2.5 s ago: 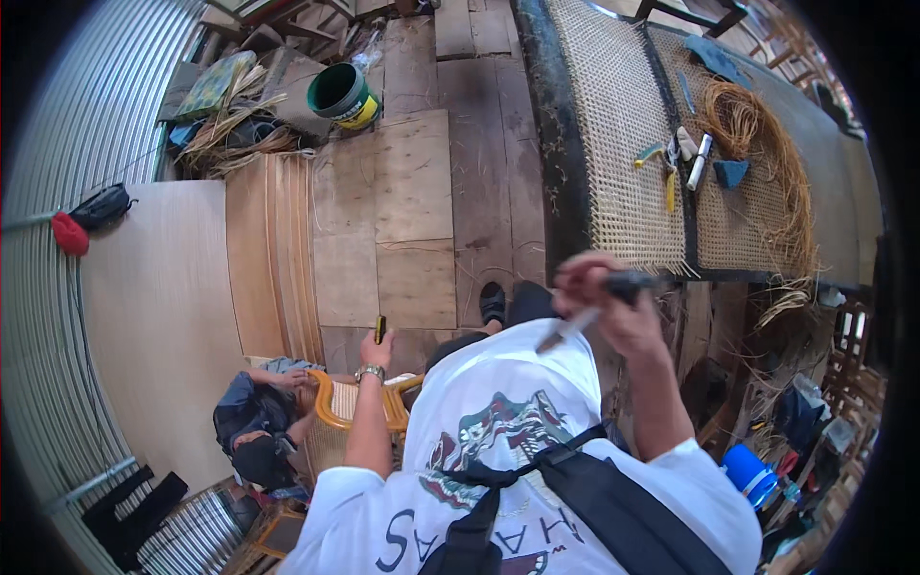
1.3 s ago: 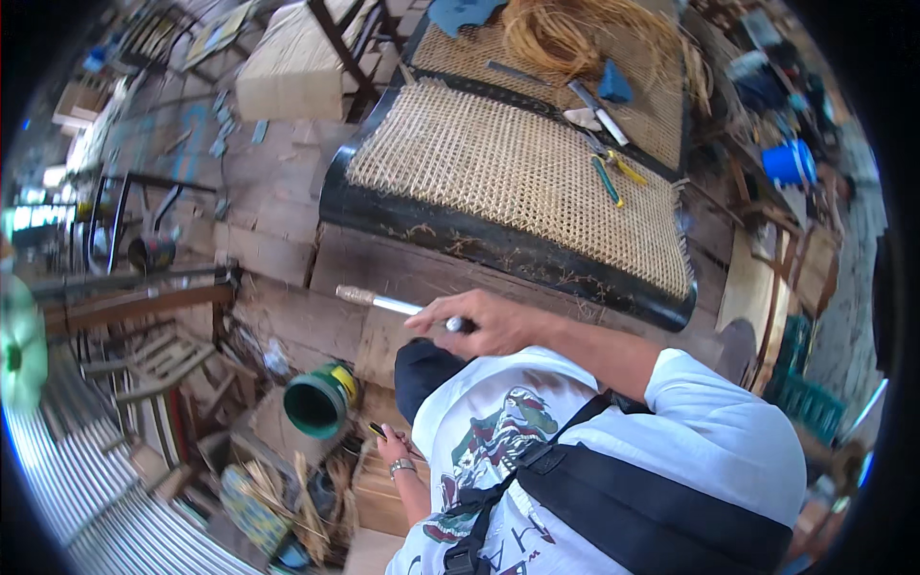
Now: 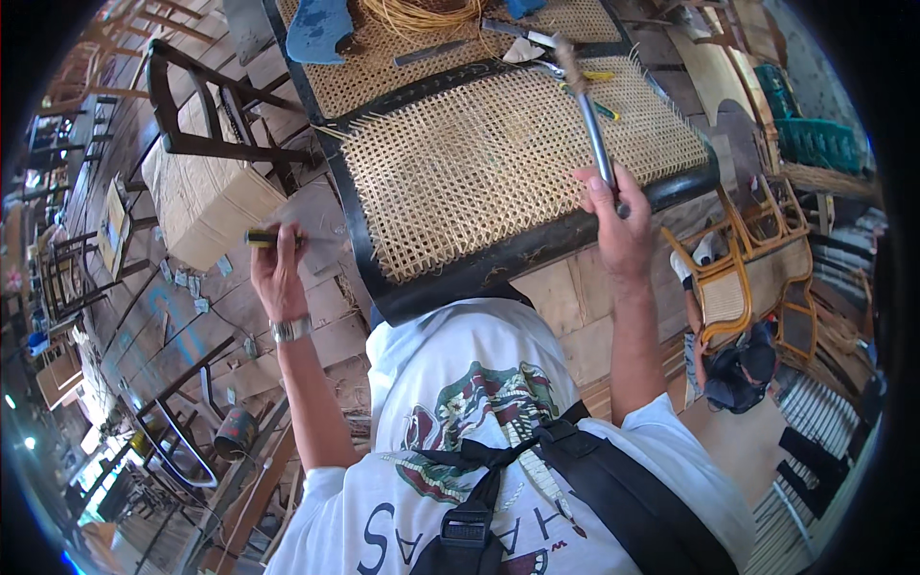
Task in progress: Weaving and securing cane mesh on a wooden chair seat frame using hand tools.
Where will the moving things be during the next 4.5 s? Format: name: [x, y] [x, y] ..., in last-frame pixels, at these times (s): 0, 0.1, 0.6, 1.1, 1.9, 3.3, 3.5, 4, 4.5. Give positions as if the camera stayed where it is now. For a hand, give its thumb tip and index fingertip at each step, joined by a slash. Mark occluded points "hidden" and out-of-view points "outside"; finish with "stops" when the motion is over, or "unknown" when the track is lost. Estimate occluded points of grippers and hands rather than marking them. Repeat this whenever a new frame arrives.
steel chisel-like rod tool: [591, 126] [590, 146] [489, 183] [446, 143] [432, 159] [434, 205] [451, 186] [457, 191] [444, 221]
black and yellow screwdriver: [267, 239] [278, 186] [366, 80] [401, 78] [393, 79] [393, 101] [406, 103] [409, 105] [397, 103]
left hand: [286, 229]/[282, 221] [302, 180]/[298, 173] [390, 82]/[383, 78] [418, 88]/[408, 83] [414, 84]/[404, 79] [419, 105]/[410, 98] [425, 110]/[417, 104] [430, 116]/[419, 108] [420, 112]/[410, 107]
right hand: [602, 177]/[594, 156] [608, 186]/[603, 166] [509, 220]/[510, 190] [456, 181]/[456, 161] [446, 179]/[443, 165] [452, 225]/[450, 200] [463, 211]/[464, 187] [465, 213]/[463, 186] [466, 244]/[458, 214]

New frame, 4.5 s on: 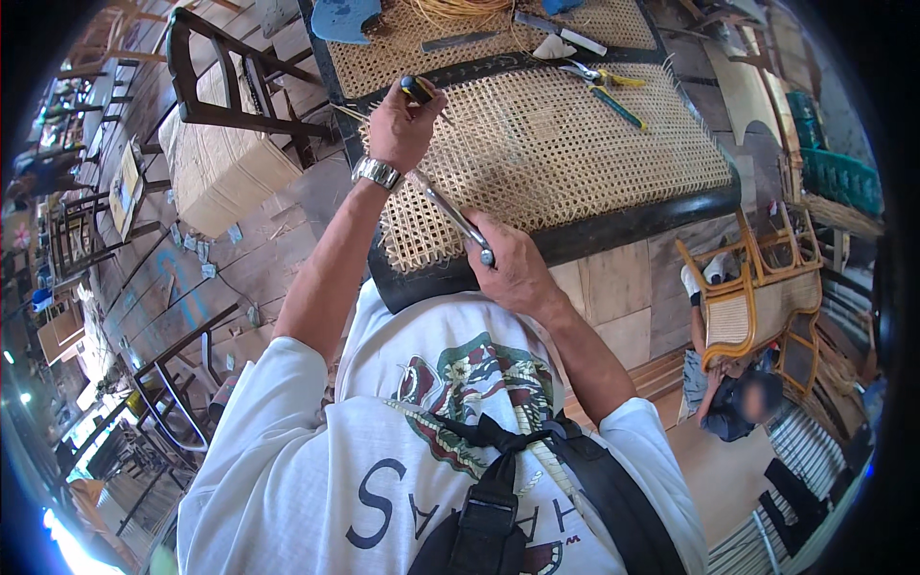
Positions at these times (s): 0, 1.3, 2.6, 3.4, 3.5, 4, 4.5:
steel chisel-like rod tool: [453, 216] [477, 200] [469, 225] [482, 232] [494, 215] [496, 240] [496, 264]
black and yellow screwdriver: [417, 91] [427, 101] [433, 106] [438, 124] [437, 126] [428, 131] [437, 137]
left hand: [440, 102]/[430, 96] [449, 112]/[438, 103] [457, 117]/[443, 108] [460, 136]/[450, 127] [463, 138]/[452, 128] [459, 144]/[449, 133] [462, 153]/[458, 143]
right hand: [474, 241]/[468, 210] [493, 232]/[489, 206] [489, 246]/[489, 220] [499, 259]/[497, 232] [507, 253]/[509, 226] [517, 279]/[516, 248] [519, 287]/[519, 258]

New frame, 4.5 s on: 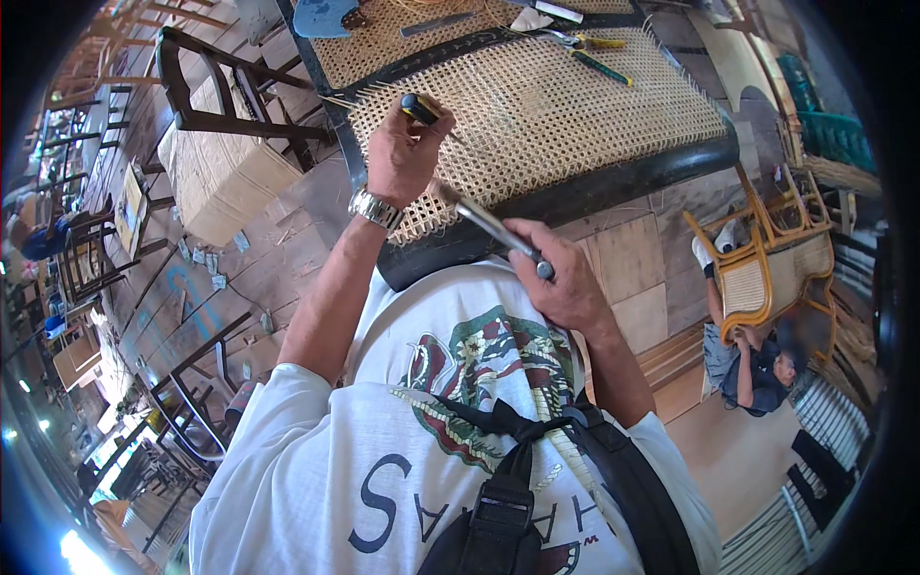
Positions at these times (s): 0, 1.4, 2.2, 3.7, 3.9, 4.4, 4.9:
steel chisel-like rod tool: [492, 226] [507, 240] [505, 239] [531, 209] [591, 237] [715, 218] [678, 217]
black and yellow screwdriver: [421, 111] [429, 130] [433, 128] [416, 120] [369, 117] [500, 181] [454, 170]
left hand: [448, 123]/[443, 114] [461, 142]/[449, 134] [467, 143]/[457, 132] [444, 124]/[434, 116] [425, 116]/[418, 116] [514, 215]/[504, 202] [487, 197]/[460, 165]
right hand: [519, 247]/[515, 218] [535, 275]/[528, 242] [526, 276]/[523, 243] [567, 252]/[561, 224] [627, 280]/[623, 250] [694, 293]/[702, 255] [677, 280]/[686, 247]

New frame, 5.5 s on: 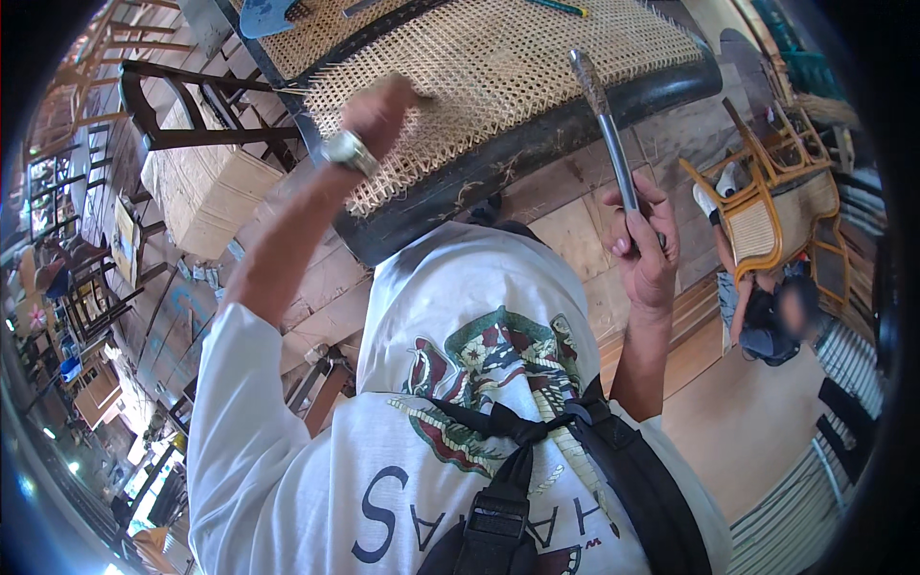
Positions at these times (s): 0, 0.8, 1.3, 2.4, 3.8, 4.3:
steel chisel-like rod tool: [611, 144] [536, 200] [484, 208] [390, 120] [369, 107] [393, 103]
black and yellow screwdriver: [414, 99] [343, 113] [356, 104] [324, 44] [328, 47] [319, 46]
left hand: [392, 88]/[400, 89] [375, 112]/[362, 97] [384, 104]/[370, 93] [345, 41]/[332, 40] stops
right hand: [637, 215]/[634, 178] [575, 247]/[563, 214] [529, 245]/[513, 210] [413, 144]/[408, 122] [392, 117]/[388, 102] [414, 128]/[411, 106]

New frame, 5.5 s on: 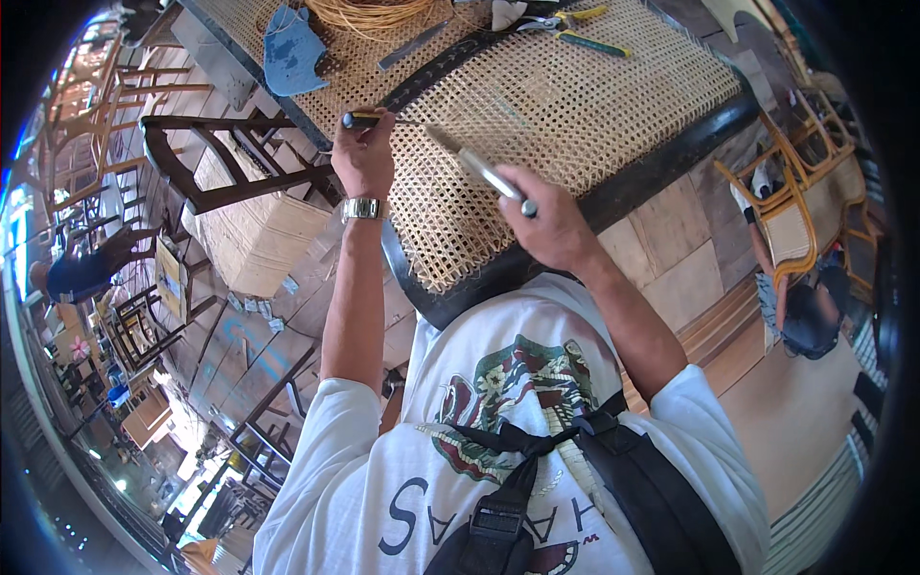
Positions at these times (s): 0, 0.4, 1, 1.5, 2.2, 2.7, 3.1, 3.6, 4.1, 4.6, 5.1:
steel chisel-like rod tool: [482, 170] [452, 192] [456, 194] [460, 216] [464, 191] [465, 209] [473, 180] [492, 208] [510, 173] [483, 199] [486, 256]
black and yellow screwdriver: [364, 121] [376, 116] [369, 120] [380, 128] [384, 133] [384, 116] [394, 119] [374, 134] [398, 127] [388, 135] [381, 152]
left hand: [390, 114]/[376, 110] [402, 113]/[387, 109] [400, 115]/[385, 111] [406, 123]/[392, 118] [411, 130]/[396, 124] [409, 117]/[392, 114] [419, 121]/[399, 118] [405, 131]/[388, 128] [422, 130]/[406, 122] [417, 135]/[401, 130] [409, 146]/[394, 139]
right hand: [505, 192]/[497, 165] [476, 210]/[467, 190] [484, 219]/[474, 194] [486, 227]/[477, 201] [489, 228]/[478, 204] [490, 228]/[477, 201] [495, 210]/[486, 186] [526, 231]/[516, 205] [534, 207]/[530, 176] [508, 234]/[500, 207] [514, 271]/[502, 242]

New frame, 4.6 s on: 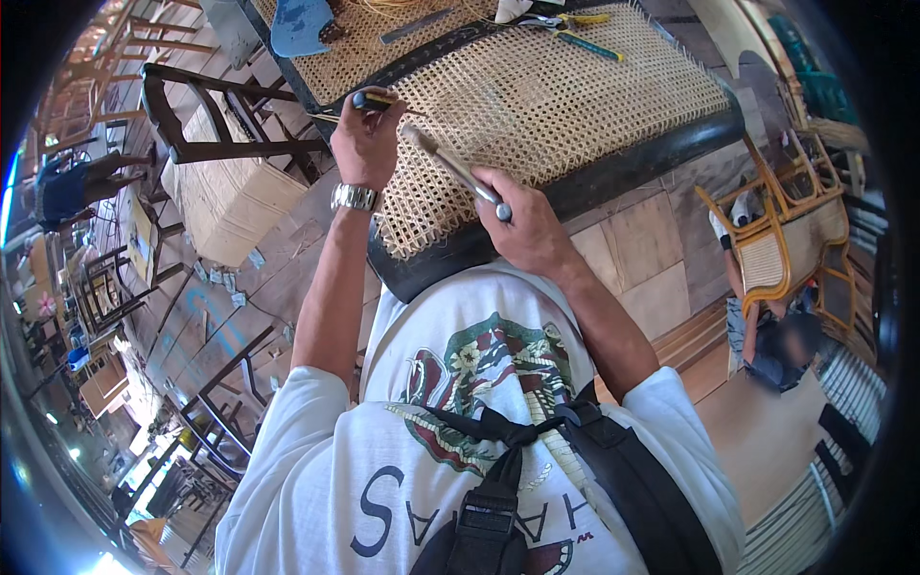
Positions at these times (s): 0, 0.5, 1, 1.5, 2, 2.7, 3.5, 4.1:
steel chisel-like rod tool: [457, 170] [453, 225] [450, 186] [461, 204] [466, 220] [470, 233] [487, 237] [494, 238]
black and yellow screwdriver: [374, 102] [365, 116] [373, 109] [374, 118] [394, 120] [397, 129] [406, 135] [401, 140]
left hand: [402, 105]/[387, 99] [393, 114]/[380, 106] [401, 111]/[388, 102] [406, 118]/[393, 111] [415, 124]/[403, 114] [421, 135]/[410, 125] [430, 144]/[417, 133] [430, 149]/[419, 136]
right hand: [478, 205]/[473, 179] [481, 241]/[471, 213] [474, 217]/[470, 191] [488, 228]/[479, 200] [490, 237]/[484, 209] [501, 253]/[492, 223] [514, 258]/[505, 231] [527, 267]/[520, 238]

